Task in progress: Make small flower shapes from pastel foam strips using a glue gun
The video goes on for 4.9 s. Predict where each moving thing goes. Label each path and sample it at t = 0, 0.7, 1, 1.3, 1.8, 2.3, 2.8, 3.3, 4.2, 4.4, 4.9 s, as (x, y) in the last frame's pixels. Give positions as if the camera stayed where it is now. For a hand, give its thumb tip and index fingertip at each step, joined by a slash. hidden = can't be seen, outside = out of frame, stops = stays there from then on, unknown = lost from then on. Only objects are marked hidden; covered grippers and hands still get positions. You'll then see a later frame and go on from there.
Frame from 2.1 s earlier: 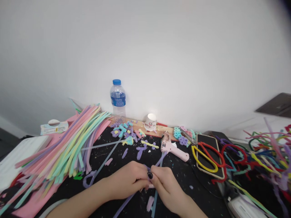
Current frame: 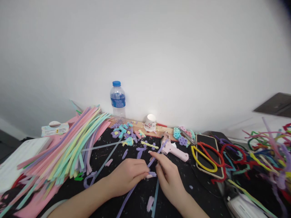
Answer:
long purple pipe cleaner: (140, 179) (177, 174) (174, 174) (173, 177) (172, 176) (163, 175) (141, 178) (67, 171) (89, 168) stops
small folded purple piece: (152, 174) (136, 145) (136, 142) (136, 144) (139, 147) (136, 144) (144, 160) hidden hidden hidden hidden
left hand: (148, 172)/(148, 179) (140, 145)/(141, 147) (138, 144)/(138, 139) (139, 145)/(138, 141) (143, 148)/(140, 149) (140, 145)/(139, 147) (147, 163)/(146, 165) (109, 142)/(104, 148) (100, 125)/(98, 127) unknown
right hand: (158, 164)/(150, 154) (167, 157)/(159, 149) (166, 158)/(161, 155) (162, 162)/(157, 158) (163, 159)/(157, 155) (159, 161)/(154, 147) (158, 167)/(152, 146) (161, 161)/(157, 142) (162, 161)/(156, 145) stops

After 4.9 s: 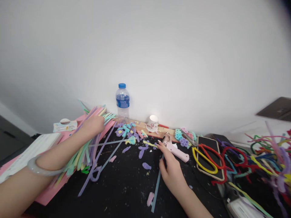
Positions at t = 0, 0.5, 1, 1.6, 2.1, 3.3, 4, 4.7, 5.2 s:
small folded purple piece: hidden hidden (147, 166) (141, 137) (138, 136) (136, 133) (136, 134) (150, 152) (150, 152)
long mint green pipe cleaner: (89, 138) (83, 93) (155, 162) (172, 164) (171, 168) (171, 169) (166, 172) (175, 187) (176, 190)
left hand: (105, 123)/(101, 127) (88, 95)/(90, 98) (150, 144)/(146, 152) (147, 139)/(146, 134) (142, 137)/(143, 138) (140, 135)/(140, 137) (141, 136)/(140, 138) (155, 156)/(154, 162) (155, 156)/(155, 162)
right hand: (163, 159)/(157, 145) (165, 158)/(160, 145) (152, 174)/(158, 172) (167, 153)/(162, 158) (164, 158)/(164, 168) (165, 158)/(165, 168) (159, 162)/(160, 172) (157, 164)/(157, 171) (156, 163)/(156, 173)

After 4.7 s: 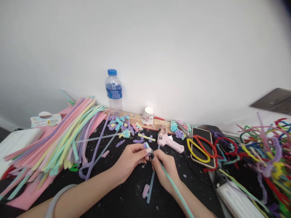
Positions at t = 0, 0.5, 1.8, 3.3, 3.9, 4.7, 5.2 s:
small folded purple piece: (145, 146) (145, 146) (143, 144) (144, 146) (151, 167) (139, 144) (140, 147)
long mint green pipe cleaner: (170, 180) (172, 183) (175, 186) (184, 176) (166, 134) (187, 135) (186, 135)
left hand: (151, 150)/(149, 156) (151, 150)/(151, 155) (151, 148)/(148, 156) (151, 150)/(144, 159) (156, 178)/(146, 181) (143, 146)/(132, 155) (150, 160)/(144, 165)
right hand: (152, 157)/(153, 165) (152, 157)/(152, 167) (151, 158)/(154, 168) (154, 154)/(156, 164) (152, 160)/(157, 173) (163, 147)/(166, 161) (157, 151)/(159, 165)

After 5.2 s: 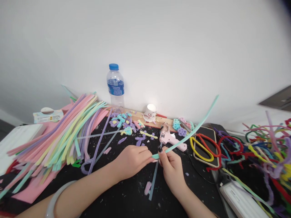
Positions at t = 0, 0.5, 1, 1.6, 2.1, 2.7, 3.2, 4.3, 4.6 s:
long mint green pipe cleaner: (191, 134) (186, 131) (200, 144) (198, 154) (197, 153) (194, 160) (194, 157) (185, 166) (188, 155)
left hand: (153, 158)/(147, 162) (154, 160)/(152, 162) (156, 166)/(151, 168) (153, 149)/(148, 155) (154, 151)/(153, 147) (150, 143)/(149, 144) (152, 150)/(153, 150) (152, 145)/(151, 151) (156, 155)/(149, 162)
right hand: (160, 149)/(162, 163) (157, 151)/(159, 162) (157, 152)/(160, 164) (162, 149)/(165, 161) (160, 148)/(164, 160) (158, 150)/(163, 164) (159, 150)/(163, 163) (154, 155)/(157, 169) (160, 151)/(163, 166)

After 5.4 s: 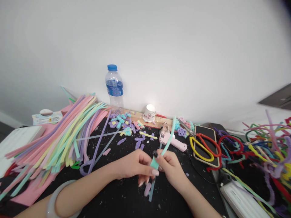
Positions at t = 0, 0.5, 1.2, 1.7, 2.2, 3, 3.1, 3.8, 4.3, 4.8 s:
long mint green pipe cleaner: (168, 143) (177, 144) (171, 141) (143, 113) (139, 113) (142, 113) (142, 113) (142, 115) (151, 119) (152, 117)
pink glue gun: (171, 140) (171, 140) (171, 140) (170, 139) (186, 138) (180, 142) (178, 142) (169, 142) stops
red and yellow scissors: (197, 141) (197, 141) (197, 141) (197, 141) (197, 141) (197, 141) (197, 141) (196, 140) (187, 140) (163, 152)
left hand: (158, 174)/(152, 179) (154, 158)/(153, 165) (155, 160)/(153, 170) (144, 136)/(144, 145) (143, 135)/(143, 142) (142, 134)/(141, 143) (141, 134)/(141, 142) (143, 136)/(144, 140) (138, 132)/(140, 139) (141, 134)/(141, 143)
right hand: (156, 153)/(161, 166) (161, 148)/(163, 161) (156, 150)/(158, 162) (175, 146)/(173, 133) (178, 136)/(174, 134) (170, 143)/(167, 137) unknown

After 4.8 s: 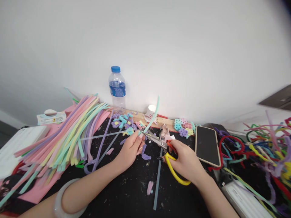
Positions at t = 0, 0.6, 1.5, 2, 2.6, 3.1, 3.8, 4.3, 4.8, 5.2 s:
long mint green pipe cleaner: (154, 117) (158, 120) (156, 123) (153, 125) (151, 124) stops
small folded mint green piece: hidden hidden hidden hidden (145, 139) (140, 133) (140, 132) (144, 140) stops
red and yellow scissors: (166, 151) (166, 152) (169, 157) (168, 158) (171, 149) (170, 155) stops
left hand: (144, 134)/(144, 143) (147, 138)/(146, 146) (148, 139)/(146, 147) (146, 140)/(144, 148) (147, 139)/(152, 144) (143, 135)/(138, 145) (142, 137)/(140, 140) (146, 142)/(141, 146) (149, 142)/(145, 145) (147, 141)/(143, 145)
right hand: (166, 156)/(172, 153) (163, 157)/(173, 157) (165, 162)/(174, 166) (162, 162)/(174, 167) (165, 151)/(171, 158) (170, 160)/(167, 166) (171, 165)/(174, 175) (170, 165)/(172, 174) unknown

